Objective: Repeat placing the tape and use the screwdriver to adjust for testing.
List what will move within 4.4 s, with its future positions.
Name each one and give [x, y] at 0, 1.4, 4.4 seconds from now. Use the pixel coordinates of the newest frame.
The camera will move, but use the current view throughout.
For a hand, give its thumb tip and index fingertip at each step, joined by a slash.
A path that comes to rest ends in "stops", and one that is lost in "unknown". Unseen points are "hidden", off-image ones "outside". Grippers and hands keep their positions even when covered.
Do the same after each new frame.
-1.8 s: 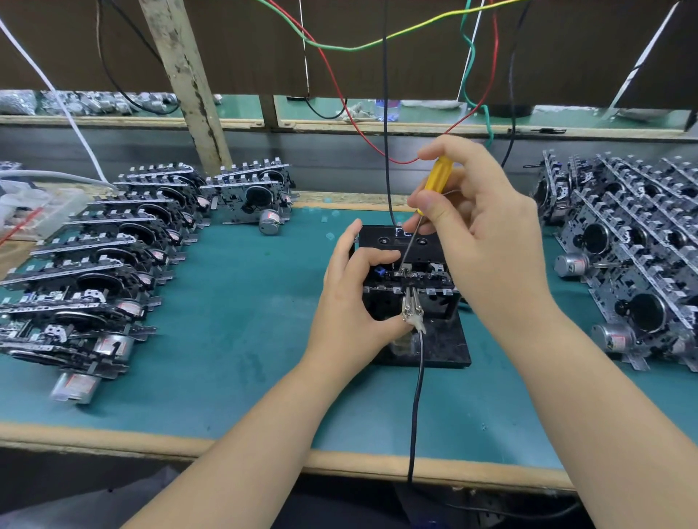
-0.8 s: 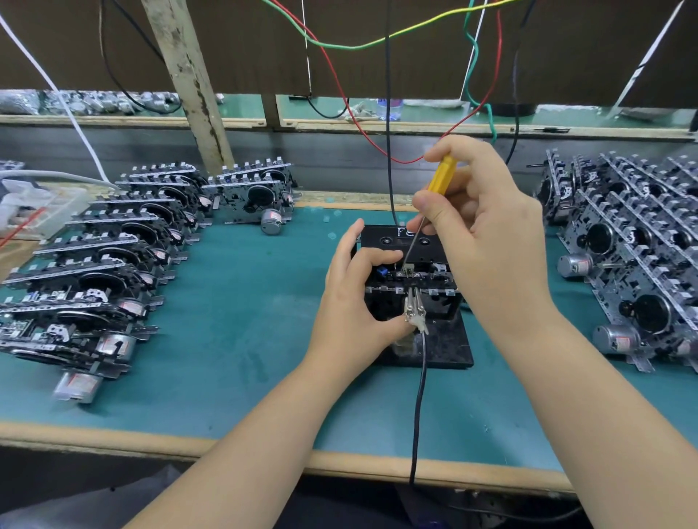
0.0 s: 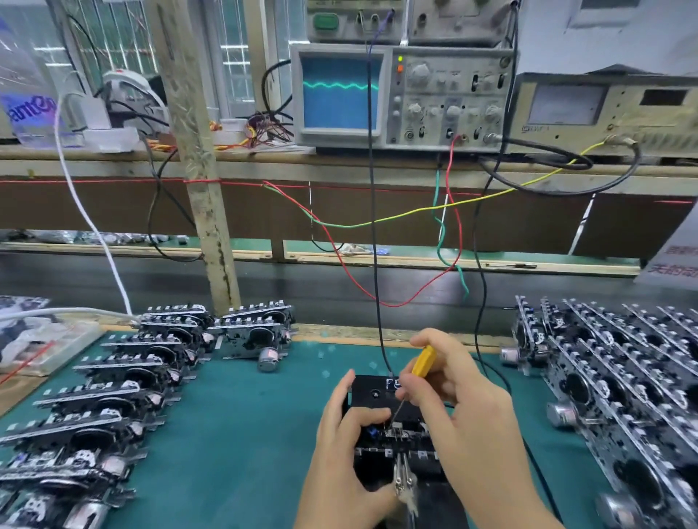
right hand: [402, 379]/[404, 349] [406, 373]/[416, 343] [399, 364]/[401, 332]

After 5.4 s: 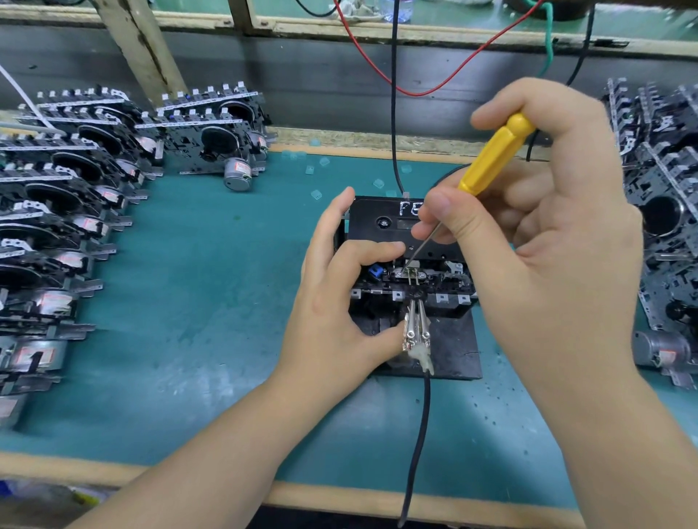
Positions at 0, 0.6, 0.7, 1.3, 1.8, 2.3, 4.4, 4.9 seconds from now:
yellow-handled screwdriver: [472, 182] [463, 183] [461, 179] [461, 185] [462, 185] [458, 186] hidden hidden
right hand: [438, 183]/[483, 126] [419, 171]/[485, 108] [418, 175]/[485, 78] [437, 192]/[464, 120] [434, 189]/[469, 121] [424, 186]/[463, 110] unknown

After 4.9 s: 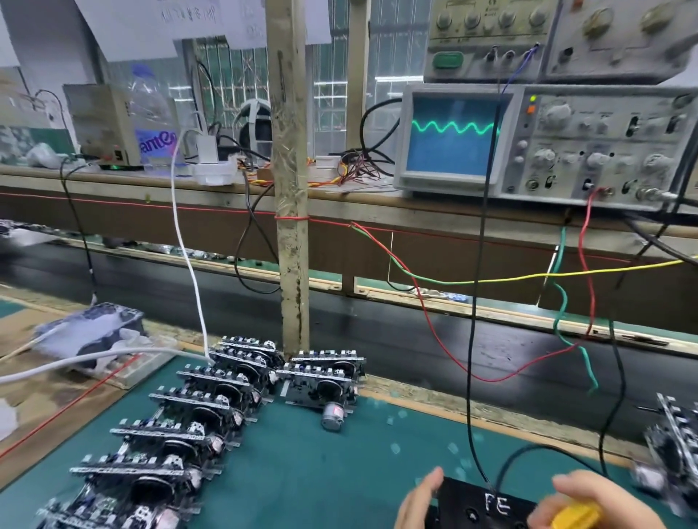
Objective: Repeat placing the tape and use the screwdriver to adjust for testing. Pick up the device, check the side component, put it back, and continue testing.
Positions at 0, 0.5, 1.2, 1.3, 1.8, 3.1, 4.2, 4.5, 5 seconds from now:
yellow-handled screwdriver: hidden [534, 494] [517, 511] [520, 519] outside outside outside outside outside
black cassette tape marked FE: [487, 513] [487, 513] [487, 513] [487, 513] [487, 513] [487, 513] [487, 513] [503, 520] hidden
metal cassette deck mechanism: outside outside outside outside outside outside outside outside [536, 479]

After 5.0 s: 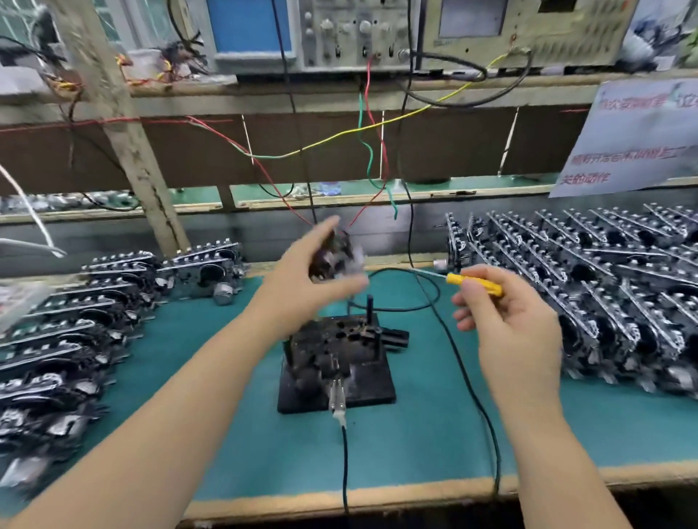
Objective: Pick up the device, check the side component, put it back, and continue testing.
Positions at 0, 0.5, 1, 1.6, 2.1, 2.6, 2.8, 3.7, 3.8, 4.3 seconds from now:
yellow-handled screwdriver: [454, 279] [393, 289] [396, 291] [398, 289] [407, 283] [403, 283] [404, 285] [399, 291] [398, 291] [408, 293]
metal cassette deck mechanism: [336, 256] [278, 300] [276, 307] [284, 304] [292, 305] [288, 307] [287, 308] [287, 313] [287, 313] [294, 308]
left hand: [363, 277]/[345, 224] [252, 251]/[309, 265] [258, 265]/[308, 272] [281, 281]/[296, 244] [294, 283]/[304, 247] [279, 273]/[318, 270] [279, 270]/[318, 271] [280, 282]/[314, 278] [281, 283]/[311, 281] [298, 285]/[302, 249]
right hand: [467, 282]/[460, 275] [408, 291]/[399, 289] [415, 291]/[405, 290] [409, 280]/[404, 300] [412, 265]/[413, 287] [415, 277]/[412, 282] [418, 279]/[414, 282] [412, 284]/[410, 291] [410, 284]/[409, 294] [419, 288]/[419, 293]

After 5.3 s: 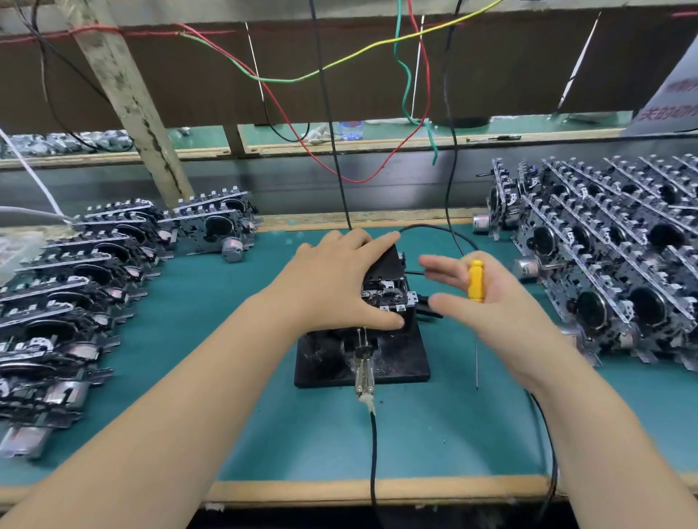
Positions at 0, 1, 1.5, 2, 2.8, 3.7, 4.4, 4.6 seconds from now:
yellow-handled screwdriver: [477, 305] [430, 257] [428, 263] [430, 266] [436, 300] [428, 295] stops
black cassette tape marked FE: [384, 266] [356, 260] stops
metal cassette deck mechanism: [380, 294] [358, 292] stops
metal test probe clip with black cable: [364, 377] [364, 377] [364, 377] [364, 379] [360, 329] stops
left hand: [403, 317]/[396, 226] [312, 321]/[308, 221] [316, 323]/[313, 234] [372, 367]/[358, 272] [380, 343]/[363, 279] [381, 336]/[362, 271] stops
right hand: [429, 299]/[452, 285] [401, 317]/[423, 264] [399, 322]/[426, 273] [397, 318]/[413, 271] [399, 297]/[410, 293] [396, 291]/[399, 288] [392, 300]/[406, 292] [391, 302]/[405, 294]

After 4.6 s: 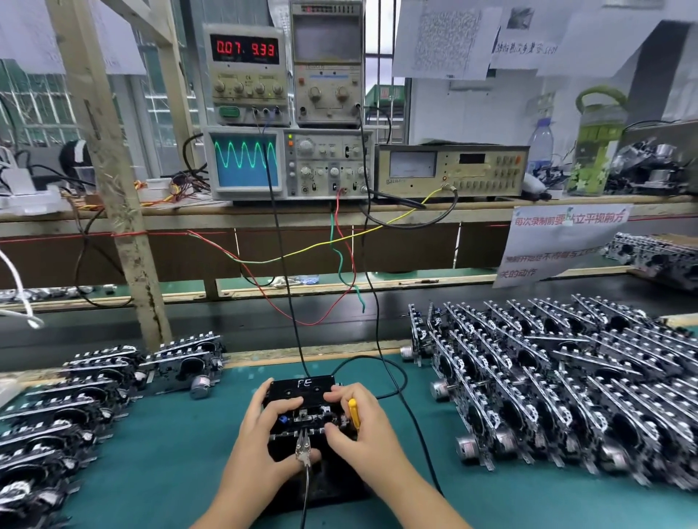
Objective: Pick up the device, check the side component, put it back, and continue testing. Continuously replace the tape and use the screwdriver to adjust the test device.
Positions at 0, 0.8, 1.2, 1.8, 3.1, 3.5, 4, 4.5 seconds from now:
yellow-handled screwdriver: [354, 414] [355, 414] [356, 415] [355, 414] [347, 418] [337, 414] [441, 372] [469, 413]
black cassette tape marked FE: [303, 393] [303, 393] [303, 393] [303, 393] [295, 357] [209, 432] [195, 449] [195, 449]
metal cassette deck mechanism: [304, 421] [304, 421] [304, 421] [304, 421] [304, 421] [299, 415] [386, 386] [453, 418]
metal test probe clip with black cable: [303, 447] [303, 447] [304, 448] [303, 447] [306, 495] stops
left hand: [319, 457]/[305, 401] [318, 457]/[307, 402] [319, 460]/[307, 404] [320, 460]/[307, 403] [301, 366]/[293, 346] [213, 429]/[207, 427] [377, 385]/[353, 337] [459, 435]/[452, 392]
right hand: [329, 424]/[337, 416] [325, 427]/[342, 414] [325, 429]/[339, 411] [325, 429]/[338, 412] [328, 435]/[340, 418] [324, 430]/[329, 414] [392, 372]/[414, 373] [463, 439]/[464, 424]

